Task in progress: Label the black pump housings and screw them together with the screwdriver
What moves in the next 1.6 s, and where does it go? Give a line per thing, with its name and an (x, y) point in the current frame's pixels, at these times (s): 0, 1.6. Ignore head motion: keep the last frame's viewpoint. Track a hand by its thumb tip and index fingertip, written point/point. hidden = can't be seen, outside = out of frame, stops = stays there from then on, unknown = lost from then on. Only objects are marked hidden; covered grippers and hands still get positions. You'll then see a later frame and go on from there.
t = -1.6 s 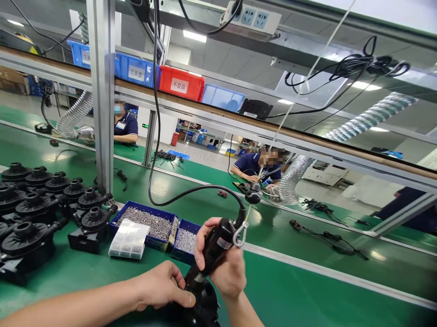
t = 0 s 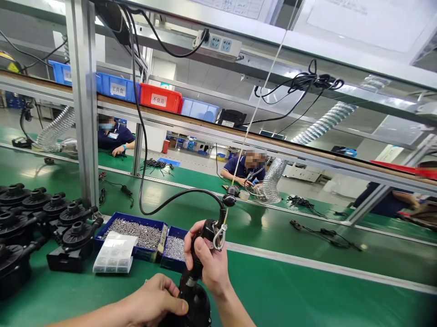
right hand: (196, 238)/(192, 233) (189, 247)/(194, 241)

